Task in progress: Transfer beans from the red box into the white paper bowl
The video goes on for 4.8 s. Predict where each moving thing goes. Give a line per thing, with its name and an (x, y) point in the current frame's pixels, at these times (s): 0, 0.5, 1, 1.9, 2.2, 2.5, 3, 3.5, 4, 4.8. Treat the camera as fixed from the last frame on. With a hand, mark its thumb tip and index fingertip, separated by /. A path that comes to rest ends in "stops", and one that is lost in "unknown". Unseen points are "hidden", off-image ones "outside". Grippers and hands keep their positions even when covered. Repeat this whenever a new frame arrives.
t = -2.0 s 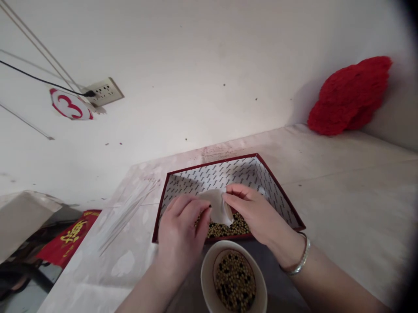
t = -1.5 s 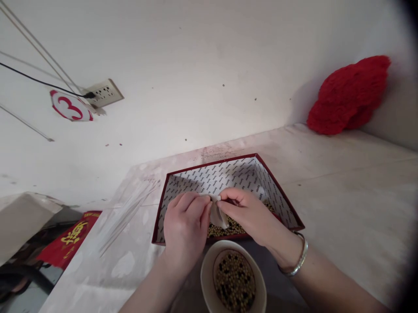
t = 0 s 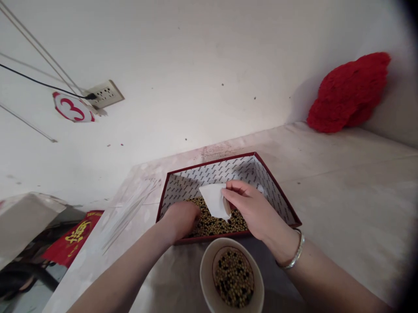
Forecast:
white tissue: (215, 200) (220, 214) (217, 214) (215, 197) (215, 199) (214, 202) (219, 212) (214, 201) stops
left hand: (195, 220)/(195, 223) (211, 206)/(213, 207) (200, 200)/(201, 203) (194, 227)/(197, 227) (193, 227)/(194, 227) (202, 208)/(202, 210) (208, 202)/(210, 198) (227, 263)/(226, 268) (190, 219)/(192, 221) (193, 216)/(192, 220)
right hand: (223, 191)/(223, 197) (218, 199)/(225, 208) (218, 201)/(224, 209) (225, 189)/(227, 196) (223, 190)/(226, 197) (221, 194)/(225, 202) (218, 199)/(224, 208) (221, 192)/(225, 200) stops

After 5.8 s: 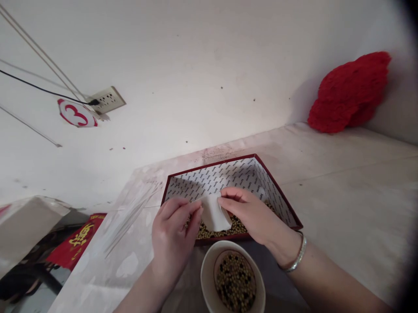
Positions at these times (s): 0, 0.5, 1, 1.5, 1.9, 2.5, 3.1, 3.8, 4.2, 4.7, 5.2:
white tissue: (216, 214) (214, 205) (214, 205) (213, 205) (215, 206) (218, 220) (213, 205) (215, 204) (217, 209) (218, 217) (214, 202)
left hand: (198, 212)/(202, 205) (199, 225)/(202, 224) (189, 231)/(192, 232) (190, 232)/(190, 232) (196, 206)/(193, 216) (207, 206)/(213, 199) (219, 255)/(218, 247) (191, 226)/(191, 227) (199, 210)/(202, 194) (208, 206)/(206, 187) (217, 261)/(222, 250)
right hand: (219, 200)/(223, 209) (221, 195)/(223, 202) (221, 196)/(224, 203) (221, 196)/(221, 203) (221, 196)/(224, 204) (216, 203)/(221, 213) (222, 195)/(222, 201) (222, 193)/(221, 197) (221, 196)/(221, 204) (217, 202)/(220, 210) (221, 194)/(223, 201)

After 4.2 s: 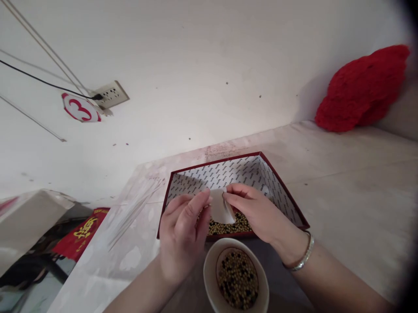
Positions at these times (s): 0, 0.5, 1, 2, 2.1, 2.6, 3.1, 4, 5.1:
white tissue: (220, 206) (221, 214) (217, 200) (217, 201) (217, 201) (224, 219) (220, 215) (219, 198) (225, 218)
left hand: (202, 207)/(205, 191) (211, 203)/(210, 184) (220, 258)/(226, 248) (193, 223)/(192, 223) (194, 218)/(191, 220) (215, 210)/(220, 206) (202, 203)/(205, 201) (193, 228)/(196, 226) (213, 209)/(218, 201)
right hand: (224, 194)/(224, 202) (221, 200)/(223, 208) (225, 191)/(227, 199) (225, 193)/(226, 200) (225, 192)/(225, 200) (219, 201)/(225, 210) (221, 202)/(227, 211) (227, 187)/(227, 192) (220, 202)/(225, 210)

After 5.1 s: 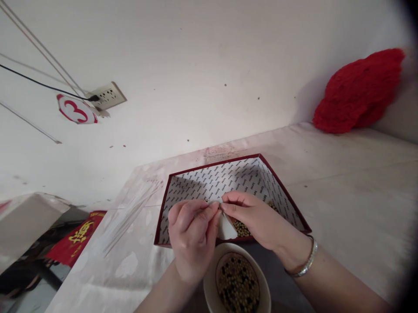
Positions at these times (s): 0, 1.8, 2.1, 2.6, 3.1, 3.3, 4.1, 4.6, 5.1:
white tissue: (225, 223) (228, 208) (216, 208) (200, 194) (183, 185) (181, 186) (195, 193) (201, 212) (200, 212)
left hand: (213, 213)/(218, 206) (210, 247)/(216, 234) (206, 246)/(199, 219) (190, 193)/(193, 192) (177, 187)/(176, 181) (175, 186)/(174, 179) (183, 186)/(188, 180) (198, 197)/(206, 196) (199, 197)/(206, 201)
right hand: (220, 206)/(226, 215) (232, 191)/(226, 193) (225, 202)/(222, 200) (218, 206)/(218, 209) (232, 193)/(231, 196) (226, 199)/(225, 201) (214, 176)/(213, 177) (209, 194)/(207, 196) (209, 197)/(206, 199)

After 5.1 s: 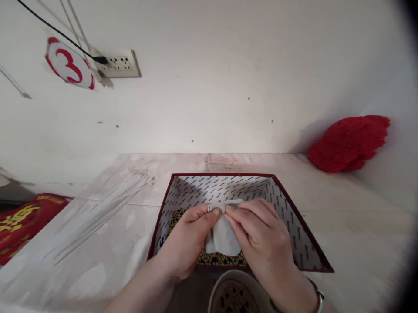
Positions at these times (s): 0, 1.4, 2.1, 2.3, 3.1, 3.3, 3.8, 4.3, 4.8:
white tissue: (223, 229) (213, 207) (219, 213) (219, 214) (222, 226) (225, 230) (227, 226) (228, 220) (225, 215)
left hand: (223, 210)/(230, 216) (203, 196)/(206, 191) (209, 201)/(212, 200) (209, 201)/(209, 200) (218, 207)/(221, 209) (222, 210)/(225, 214) (225, 212)/(229, 216) (219, 208)/(224, 206) (211, 203)/(215, 202)
right hand: (233, 211)/(229, 213) (243, 235)/(244, 242) (245, 254)/(243, 259) (243, 254)/(241, 262) (234, 227)/(231, 233) (237, 223)/(235, 229) (239, 227)/(236, 235) (246, 233)/(249, 245) (246, 245)/(246, 251)

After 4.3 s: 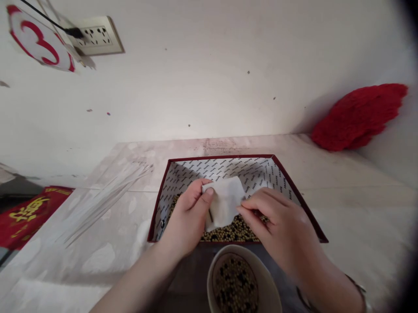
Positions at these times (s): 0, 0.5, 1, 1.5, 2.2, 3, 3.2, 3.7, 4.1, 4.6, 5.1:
white tissue: (223, 201) (221, 196) (223, 199) (223, 199) (228, 225) (224, 200) (237, 210) (255, 191) (260, 188) (257, 191) (260, 211)
left hand: (214, 189)/(219, 187) (206, 185)/(210, 184) (208, 186)/(212, 184) (207, 186)/(213, 184) (232, 207)/(235, 217) (212, 188)/(219, 187) (228, 203)/(236, 198) (223, 214)/(225, 216) (216, 232)/(216, 229) (216, 194)/(210, 203) (237, 202)/(251, 194)
right hand: (241, 212)/(244, 222) (243, 223)/(242, 228) unknown

